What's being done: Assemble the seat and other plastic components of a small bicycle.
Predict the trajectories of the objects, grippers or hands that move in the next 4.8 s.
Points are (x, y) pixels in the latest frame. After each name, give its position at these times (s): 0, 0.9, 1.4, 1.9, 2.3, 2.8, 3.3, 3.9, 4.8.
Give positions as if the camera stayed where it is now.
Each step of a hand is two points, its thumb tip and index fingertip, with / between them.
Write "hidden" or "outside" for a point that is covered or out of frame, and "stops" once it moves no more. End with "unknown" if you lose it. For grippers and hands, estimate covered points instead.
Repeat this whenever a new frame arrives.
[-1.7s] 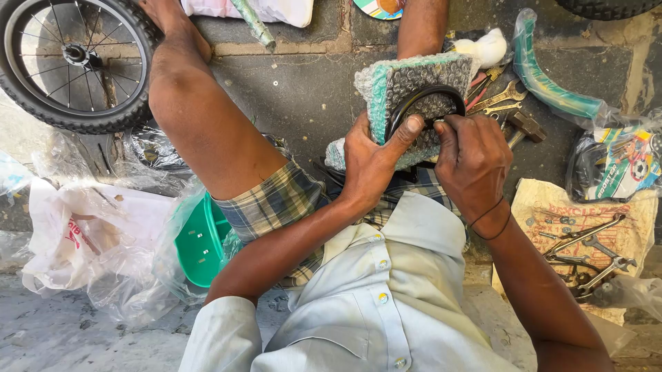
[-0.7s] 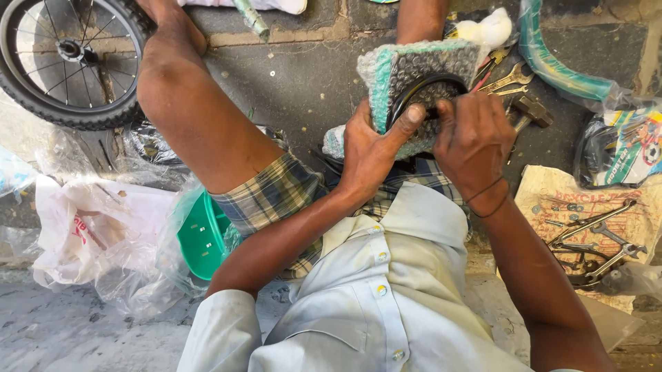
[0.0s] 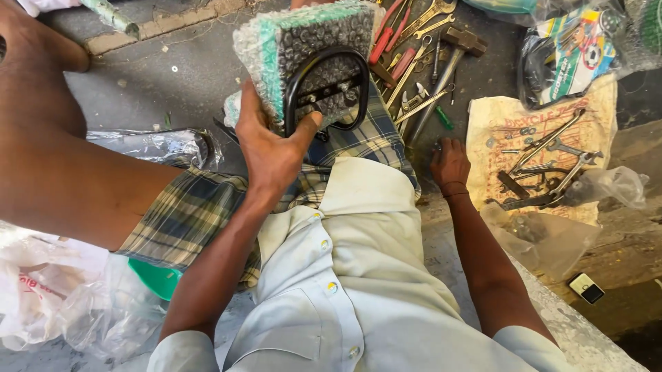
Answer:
bubble-wrapped bicycle carrier seat with black frame and backrest: (305, 83) (311, 93) (311, 91) (309, 95) (310, 89) (198, 52) (292, 27) (295, 79) (295, 194)
left hand: (315, 115)/(277, 72) (326, 111)/(280, 67) (326, 116)/(280, 69) (324, 120)/(279, 68) (322, 121)/(278, 66) (136, 56)/(108, 12) (228, 153)/(226, 72) (306, 207)/(249, 102) (249, 211)/(254, 190)
right hand: (435, 151)/(440, 143) (329, 110)/(323, 98) (321, 114)/(327, 102) (335, 109)/(331, 97) (326, 106)/(329, 96) (304, 141)/(325, 79) (344, 88)/(348, 60) (333, 129)/(346, 83) (304, 149)/(316, 125)

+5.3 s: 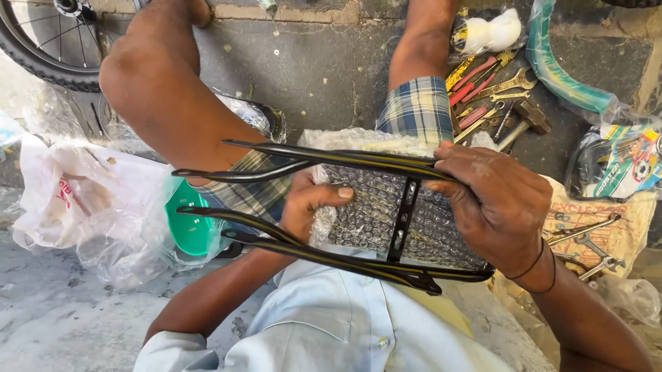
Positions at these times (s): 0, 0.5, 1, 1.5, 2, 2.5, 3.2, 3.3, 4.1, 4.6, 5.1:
bubble-wrapped bicycle carrier seat with black frame and backrest: (388, 209) (385, 204) (427, 110) (461, 88) (413, 65) (413, 55) (446, 98) (446, 93) (449, 93) (452, 93) (454, 95)
left hand: (342, 196)/(350, 180) (338, 189)/(351, 162) (365, 166)/(368, 148) (412, 103)/(407, 6) (394, 69)/(381, 6) (388, 54)/outside (422, 102)/(403, 25) (421, 105)/(404, 23) (430, 103)/(412, 32) stops
right hand: (424, 180)/(443, 159) (424, 163)/(440, 144) (528, 186)/(504, 146) (492, 124)/(488, 75) (533, 116)/(538, 116) (478, 195)/(487, 190) (457, 92)/(457, 74) (449, 100)/(445, 80) (449, 104)/(448, 87) (452, 103)/(441, 80) (445, 109)/(446, 86)

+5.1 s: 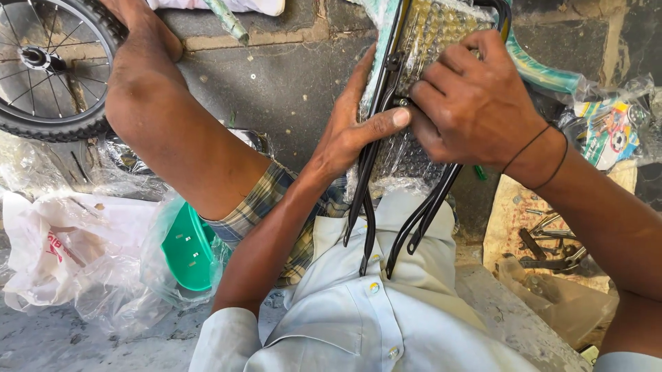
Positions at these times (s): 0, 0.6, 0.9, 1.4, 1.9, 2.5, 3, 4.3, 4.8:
bubble-wrapped bicycle carrier seat with black frame and backrest: (424, 103) (423, 102) (426, 104) (419, 106) (422, 110) (416, 107) (421, 111) (370, 88) (366, 90)
left hand: (401, 121)/(378, 45) (397, 124)/(373, 51) (398, 125)/(369, 48) (400, 127)/(366, 55) (403, 132)/(370, 51) (398, 129)/(368, 50) (395, 135)/(370, 50) (352, 105)/(320, 40) (348, 119)/(316, 63)
right hand: (418, 119)/(414, 98) (434, 111)/(433, 96) (456, 114)/(457, 112) (436, 123)/(447, 113) (435, 130)/(448, 111) (432, 117)/(456, 114) (421, 122)/(441, 80) (445, 78)/(452, 67) (455, 81)/(459, 87)

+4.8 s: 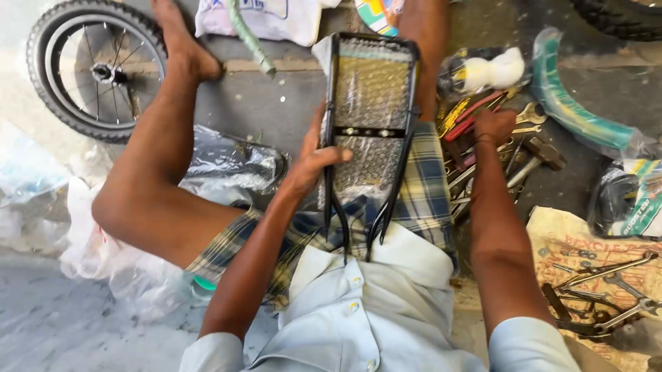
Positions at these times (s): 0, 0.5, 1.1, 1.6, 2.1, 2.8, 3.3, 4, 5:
bubble-wrapped bicycle carrier seat with black frame and backrest: (368, 129) (384, 120) (410, 129) (423, 127) (426, 129) (427, 130) (433, 131) (428, 123) (432, 121)
pink-handled pliers: (484, 104) (539, 159) (439, 190) (436, 216) (443, 186) (434, 191) (430, 205) (447, 176) (448, 172)
left hand: (345, 157)/(325, 98) (353, 165)/(326, 77) (390, 163)/(406, 106) (400, 180)/(420, 121) (410, 174)/(422, 118) (409, 170)/(425, 117) (399, 176)/(425, 121) (409, 167)/(425, 109) (411, 153)/(431, 100)
right hand: (484, 115)/(488, 121) (534, 170)/(540, 165) (428, 229)/(428, 207) (424, 217)/(435, 216) (432, 213)/(445, 188) (421, 207)/(436, 200) (432, 213)/(429, 206) (442, 205)/(464, 193) (445, 205)/(457, 185)

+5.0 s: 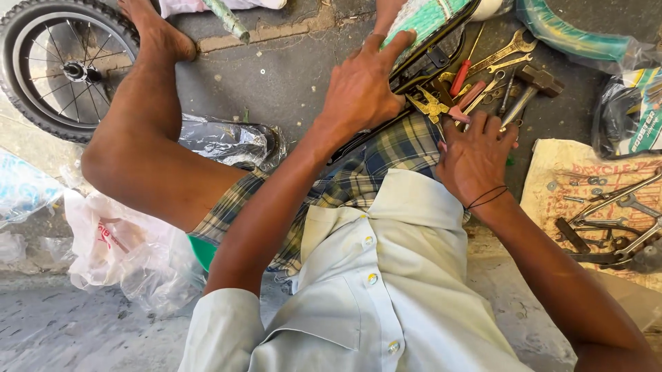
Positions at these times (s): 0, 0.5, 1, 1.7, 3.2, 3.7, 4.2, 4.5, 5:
pink-handled pliers: (441, 113) (446, 120) (440, 138) (439, 136) (439, 111) (438, 139) (442, 106) (440, 110) (451, 88)
left hand: (398, 98)/(409, 33) (391, 99)/(411, 31) (401, 96)/(412, 29) (399, 98)/(415, 29) (395, 97)/(412, 30) (398, 97)/(405, 27) (397, 95)/(411, 25) (399, 98)/(410, 28) (390, 97)/(394, 25)
right hand: (442, 149)/(451, 126) (433, 162)/(426, 157) (435, 150)/(440, 132) (436, 154)/(442, 133) (440, 147)/(445, 115) (445, 153)/(428, 147) (449, 144)/(451, 114) (457, 144)/(450, 109) (445, 141)/(456, 150)

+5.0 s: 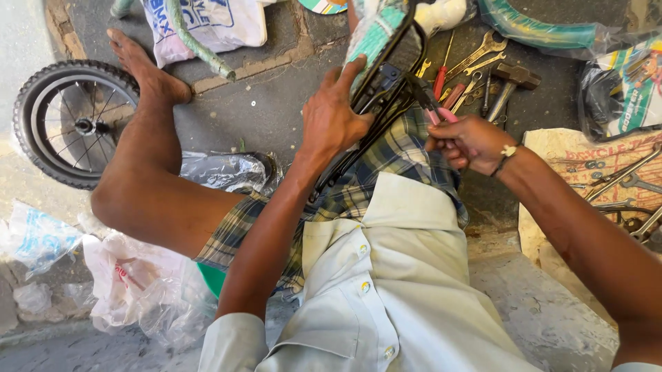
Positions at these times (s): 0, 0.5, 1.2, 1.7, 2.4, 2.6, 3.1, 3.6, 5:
bubble-wrapped bicycle carrier seat with black frame and backrest: (374, 77) (377, 75) (376, 80) (372, 79) (366, 74) (367, 74) (377, 80) (295, 46) (243, 112)
pink-handled pliers: (428, 103) (414, 119) (416, 133) (412, 125) (418, 117) (412, 120) (415, 141) (431, 134) (311, 83)
left hand: (368, 118)/(362, 56) (376, 111)/(366, 54) (374, 124)/(364, 61) (371, 123)/(359, 62) (370, 118)/(352, 55) (376, 121)/(357, 58) (372, 127)/(368, 64) (289, 135)/(205, 61) (248, 138)/(169, 133)
right hand: (430, 152)/(443, 160) (436, 154)/(431, 121) (434, 158)/(430, 155) (420, 150)/(431, 138) (421, 157)/(437, 134) (421, 155)/(430, 127) (424, 169)/(429, 162) (401, 169)/(393, 132) (291, 116)/(288, 80)

